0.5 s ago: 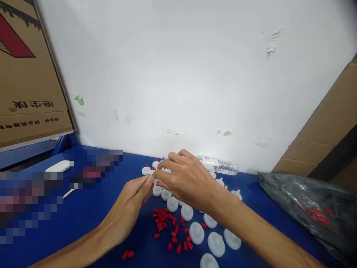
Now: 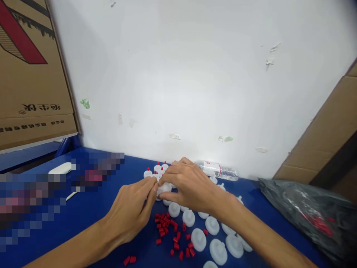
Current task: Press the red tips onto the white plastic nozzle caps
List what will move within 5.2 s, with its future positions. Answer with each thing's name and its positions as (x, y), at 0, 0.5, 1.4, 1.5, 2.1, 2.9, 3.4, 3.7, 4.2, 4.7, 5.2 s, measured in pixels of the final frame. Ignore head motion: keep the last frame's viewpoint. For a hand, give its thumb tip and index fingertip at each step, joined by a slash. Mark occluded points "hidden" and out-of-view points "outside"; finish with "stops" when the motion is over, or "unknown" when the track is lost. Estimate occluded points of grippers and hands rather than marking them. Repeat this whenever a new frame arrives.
white nozzle cap: (164, 189) (186, 164) (187, 167) hidden hidden hidden hidden hidden hidden hidden hidden
white nozzle cap: hidden hidden hidden (181, 165) (180, 167) (168, 190) (172, 176) (188, 159) (178, 172) hidden hidden
white nozzle cap: hidden hidden hidden hidden hidden hidden hidden (174, 165) (174, 165) (172, 166) (182, 158)
left hand: (160, 187)/(152, 201) (148, 174)/(138, 196) (160, 202)/(158, 216) (160, 204)/(161, 213) (162, 200)/(161, 210) (165, 195)/(163, 206) (156, 177)/(144, 201) (161, 192)/(154, 206) (157, 197)/(151, 213) (158, 204)/(157, 213) (158, 185)/(156, 194)
right hand: (159, 196)/(160, 186) (179, 168)/(178, 167) (181, 166)/(181, 168) (181, 166)/(182, 161) (178, 168)/(177, 161) (169, 195)/(167, 192) (170, 178)/(170, 177) (182, 161)/(183, 157) (178, 170)/(178, 164) (170, 174)/(171, 167) (175, 161)/(175, 157)

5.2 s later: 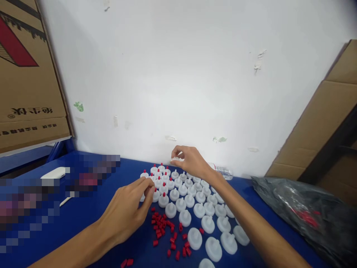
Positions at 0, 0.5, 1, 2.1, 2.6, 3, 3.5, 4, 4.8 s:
white nozzle cap: (177, 160) (160, 181) (191, 167) (194, 189) hidden hidden hidden hidden hidden
white nozzle cap: (163, 201) (163, 201) (163, 201) (164, 203) (179, 218) (179, 211) (190, 200) (194, 203) hidden
small red tip: (164, 194) (164, 194) (164, 194) (162, 197) (166, 210) hidden hidden hidden hidden
right hand: (171, 163)/(171, 158) (160, 202)/(158, 186) (186, 174)/(179, 165) (195, 186)/(196, 191) (168, 225)/(168, 212) (173, 217)/(172, 214) (185, 202)/(181, 203) (192, 200)/(193, 198) (186, 204)/(182, 188)

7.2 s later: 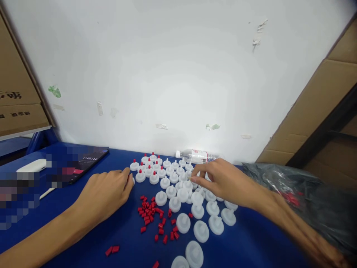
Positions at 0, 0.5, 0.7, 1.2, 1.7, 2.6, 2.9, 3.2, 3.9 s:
white nozzle cap: hidden (165, 214) (176, 197) (191, 179) hidden hidden hidden hidden hidden
white nozzle cap: (140, 177) (140, 177) (140, 177) (140, 177) (140, 177) (140, 177) (140, 177) (139, 177) (182, 179)
right hand: (191, 178)/(193, 183) (151, 230)/(157, 211) (167, 201)/(168, 199) (184, 181)/(186, 180) (202, 174)/(205, 178) (205, 182)/(206, 186) (205, 185)/(204, 188) (200, 176)/(202, 180) (180, 183)/(175, 189)

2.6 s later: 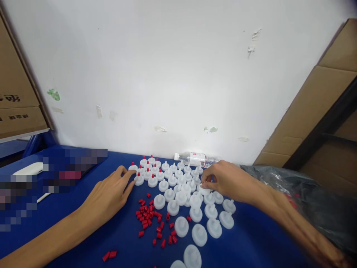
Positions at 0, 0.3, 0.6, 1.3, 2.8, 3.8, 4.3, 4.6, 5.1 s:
white nozzle cap: (139, 180) (139, 180) (138, 180) (180, 183) hidden hidden hidden hidden hidden
white nozzle cap: (153, 182) (153, 182) (153, 182) (153, 182) (147, 186) (198, 164) (189, 175) hidden hidden
white nozzle cap: (148, 175) (148, 175) (148, 175) (148, 175) (148, 175) (148, 175) (148, 175) (148, 175) (142, 184)
small red tip: (153, 176) (153, 176) (153, 176) (153, 176) (142, 184) (148, 195) hidden hidden hidden
small red tip: (148, 170) (148, 170) (148, 170) (148, 170) (148, 170) (148, 170) (148, 170) (144, 174) (138, 182)
left hand: (132, 179)/(135, 174) (135, 180)/(140, 172) (137, 179)/(137, 180) (139, 195)/(130, 220) (146, 185)/(142, 187) (147, 187)/(141, 193) (147, 189)/(150, 186) (142, 182)/(149, 168) (144, 181)/(140, 183)
right hand: (204, 185)/(204, 188) (203, 188)/(202, 191) (199, 179)/(200, 183) (178, 187)/(173, 193) (189, 168)/(189, 172) (194, 164)/(195, 163) (187, 173)/(186, 173) (188, 173)/(186, 176) (187, 169)/(185, 173)

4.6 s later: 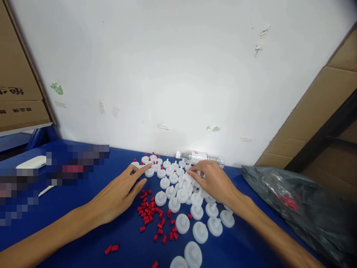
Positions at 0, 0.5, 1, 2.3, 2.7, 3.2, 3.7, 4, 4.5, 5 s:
white nozzle cap: (150, 172) (144, 180) (165, 210) (217, 186) hidden hidden hidden hidden hidden hidden
white nozzle cap: (142, 168) (142, 168) (142, 168) (142, 168) (142, 168) (155, 181) (178, 256) (211, 199) (223, 197) hidden
small red tip: (146, 171) (140, 178) (153, 208) hidden hidden hidden hidden hidden hidden hidden
small red tip: (142, 163) (142, 163) (142, 163) (142, 163) (142, 163) (147, 187) hidden hidden hidden hidden
left hand: (144, 178)/(151, 165) (146, 177)/(142, 180) (154, 211)/(156, 207) (148, 187)/(154, 185) (134, 167)/(136, 157) (146, 182)/(141, 179) unknown
right hand: (189, 171)/(188, 174) (189, 167)/(187, 171) (150, 224)/(159, 209) (215, 181)/(215, 185) (223, 177)/(219, 176) (209, 210)/(201, 196) (177, 244)/(171, 242) (213, 200)/(206, 195) (222, 190)/(225, 195) (221, 192)/(223, 198)

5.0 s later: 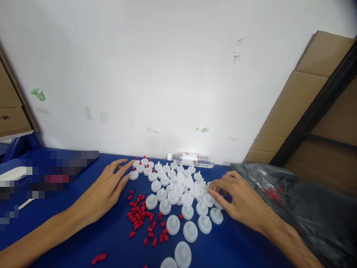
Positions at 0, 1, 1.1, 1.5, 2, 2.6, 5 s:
white nozzle cap: (133, 175) (164, 254) (162, 258) (202, 194) (199, 203) hidden hidden
white nozzle cap: (141, 168) (141, 168) (141, 168) (141, 168) (141, 168) (141, 168) (213, 179)
small red tip: hidden (142, 163) (142, 163) (142, 163) (142, 163) hidden (136, 189)
right hand: (209, 191)/(211, 196) (168, 245)/(158, 235) (165, 245)/(158, 241) (201, 195)/(197, 196) (197, 200)/(197, 206) (198, 198)/(199, 209) (210, 184)/(209, 179)

